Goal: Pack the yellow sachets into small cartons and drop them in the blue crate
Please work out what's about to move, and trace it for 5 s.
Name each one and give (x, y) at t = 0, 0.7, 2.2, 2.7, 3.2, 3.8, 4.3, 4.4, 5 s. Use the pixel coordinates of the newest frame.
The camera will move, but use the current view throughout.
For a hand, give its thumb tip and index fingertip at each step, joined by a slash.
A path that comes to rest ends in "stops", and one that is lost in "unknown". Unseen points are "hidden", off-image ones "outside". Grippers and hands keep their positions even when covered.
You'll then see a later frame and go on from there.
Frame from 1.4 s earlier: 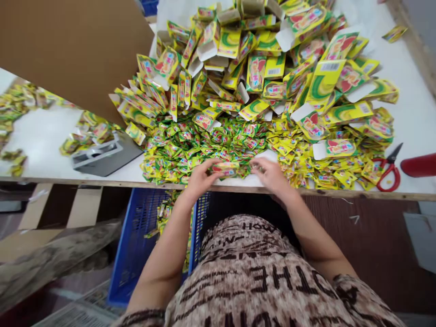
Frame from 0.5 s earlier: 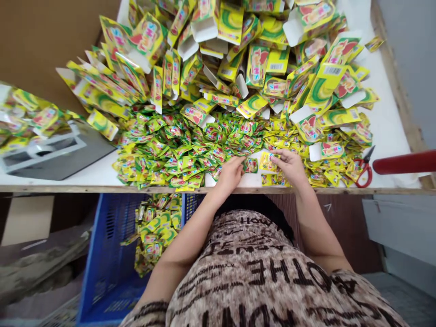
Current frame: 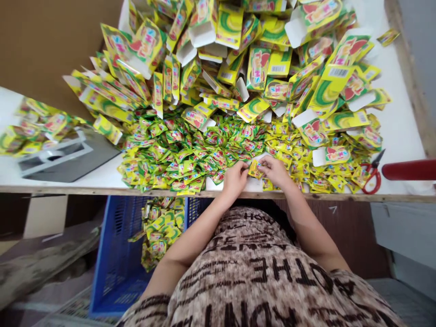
small yellow carton: hidden (186, 122) (246, 175) (249, 176) (249, 182) (249, 180) (251, 180) (252, 183) (184, 225)
bunch of yellow and green sachets: (257, 167) (262, 178) (253, 173) hidden hidden hidden hidden hidden hidden
left hand: (246, 171)/(248, 170) (189, 119)/(183, 112) (251, 183)/(248, 173) (248, 181)/(249, 174) (249, 183)/(247, 178) (250, 171)/(252, 167) (253, 182)/(258, 172) (253, 181)/(259, 174) (193, 219)/(195, 218)
right hand: (256, 167)/(258, 166) (257, 181)/(261, 179) (259, 177)/(253, 178) (255, 177)/(251, 176) (257, 182)/(255, 178) (253, 170)/(252, 168) (261, 143)/(259, 148) (243, 131)/(250, 127) (275, 182)/(270, 184)

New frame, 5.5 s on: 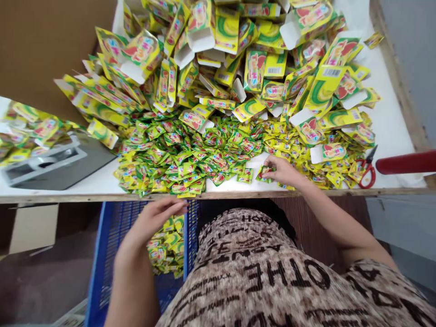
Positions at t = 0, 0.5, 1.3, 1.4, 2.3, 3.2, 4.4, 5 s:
small yellow carton: (249, 110) (249, 110) (244, 176) (246, 177) (235, 180) (238, 178) hidden hidden
bunch of yellow and green sachets: (264, 172) (264, 177) (261, 162) (250, 167) hidden hidden hidden hidden
left hand: (188, 207)/(188, 207) (259, 168)/(263, 167) (247, 178)/(245, 161) (248, 178)/(244, 165) (234, 179)/(237, 173) (237, 170)/(239, 168) unknown
right hand: (263, 177)/(264, 168) (264, 178)/(262, 176) (260, 167)/(261, 162) (253, 169)/(251, 165) (244, 175)/(239, 173) (237, 170)/(240, 170) (262, 159)/(256, 156) (258, 163)/(261, 153)

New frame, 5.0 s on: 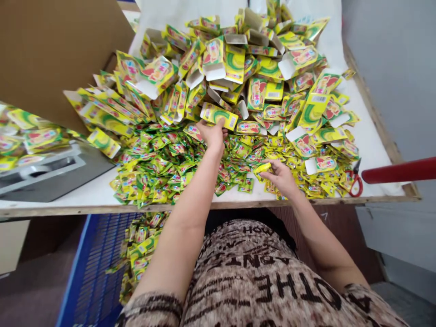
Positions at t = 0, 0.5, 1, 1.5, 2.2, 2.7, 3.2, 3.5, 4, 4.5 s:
small yellow carton: hidden (247, 175) (247, 182) (238, 184) (237, 185) (234, 186) (236, 192) stops
bunch of yellow and green sachets: (263, 169) (280, 164) (254, 177) (242, 183) hidden hidden hidden hidden hidden hidden
left hand: (223, 115)/(209, 117) (246, 183)/(241, 169) (254, 185)/(245, 177) (248, 191)/(243, 185) (237, 185)/(241, 181) (237, 191)/(238, 181) (229, 188)/(237, 183) (234, 184)/(233, 177) (235, 188)/(238, 183) (240, 194)/(245, 185)
right hand: (260, 173)/(263, 164) (274, 168)/(277, 161) (251, 182)/(250, 181) (243, 187)/(238, 187) (244, 178)/(237, 178) (237, 187)/(237, 188) (243, 184)/(240, 183) (241, 183)/(236, 179) (239, 186)/(236, 184) (275, 170)/(278, 169)

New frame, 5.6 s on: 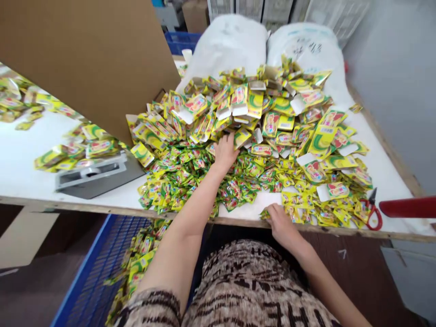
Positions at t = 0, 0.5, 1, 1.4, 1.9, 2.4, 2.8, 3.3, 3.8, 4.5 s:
small yellow carton: (238, 138) (257, 201) (254, 204) (253, 206) (254, 207) (252, 204) (252, 203) (254, 205) (251, 205) (256, 213)
bunch of yellow and green sachets: (266, 214) (279, 187) (260, 192) (255, 195) hidden hidden hidden hidden hidden hidden
left hand: (237, 149)/(233, 135) (255, 203)/(251, 196) (253, 205)/(253, 197) (252, 207)/(250, 199) (249, 204)/(249, 203) (250, 200)/(249, 194) (250, 197)/(250, 192) (251, 200)/(254, 197) (251, 205)/(250, 194) (255, 216)/(261, 209)
right hand: (269, 218)/(263, 214) (272, 194)/(273, 188) (260, 196)/(259, 196) (255, 199)/(253, 197) (261, 202)/(259, 201) (255, 197)/(252, 197) (253, 196)/(253, 195) (255, 200)/(256, 198) (257, 197)/(258, 198) (264, 215)/(260, 212)

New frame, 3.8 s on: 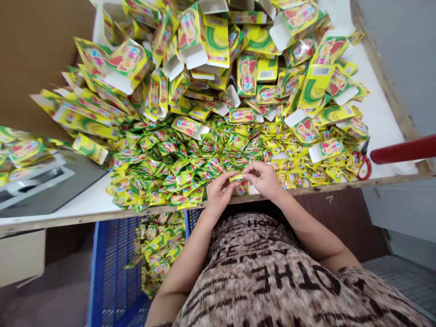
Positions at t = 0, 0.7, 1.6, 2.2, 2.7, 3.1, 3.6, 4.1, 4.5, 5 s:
small yellow carton: (239, 184) (245, 191) (177, 251) hidden hidden hidden hidden hidden hidden hidden
small yellow carton: hidden hidden hidden hidden hidden hidden (155, 93) (185, 113) (254, 172) (247, 174)
bunch of yellow and green sachets: hidden hidden (275, 165) (264, 165) (270, 162) (265, 165) (263, 178) (263, 177) (266, 154) (249, 165)
left hand: (239, 184)/(236, 173) (244, 195)/(250, 188) (188, 238)/(189, 234) (254, 179)/(257, 175) (265, 166)/(261, 166) (262, 167)/(261, 165) (163, 116)/(155, 109) (197, 120)/(175, 113) (257, 180)/(251, 170) (255, 183)/(247, 177)
right hand: (244, 175)/(245, 176) (254, 193)/(248, 191) (277, 165)/(272, 159) (266, 168)/(265, 163) (271, 167)/(275, 161) (261, 169)/(265, 165) (262, 180)/(260, 176) (262, 178)/(261, 174) (266, 161)/(265, 154) (255, 174)/(246, 168)

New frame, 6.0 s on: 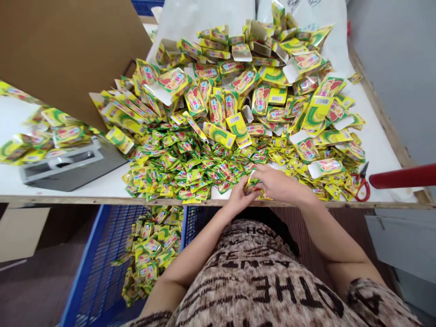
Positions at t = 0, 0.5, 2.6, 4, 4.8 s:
small yellow carton: (219, 135) (219, 135) (219, 135) (216, 142) (251, 187)
bunch of yellow and green sachets: hidden hidden (254, 166) (256, 178) (257, 176)
left hand: (260, 191)/(256, 184) (248, 187)/(251, 181) (173, 228)/(173, 221) (221, 144)/(196, 133) (253, 189)/(251, 183)
right hand: (259, 184)/(254, 183) (255, 184)/(252, 183) (249, 173)/(254, 166) (252, 181)/(255, 176) (262, 178)/(256, 175)

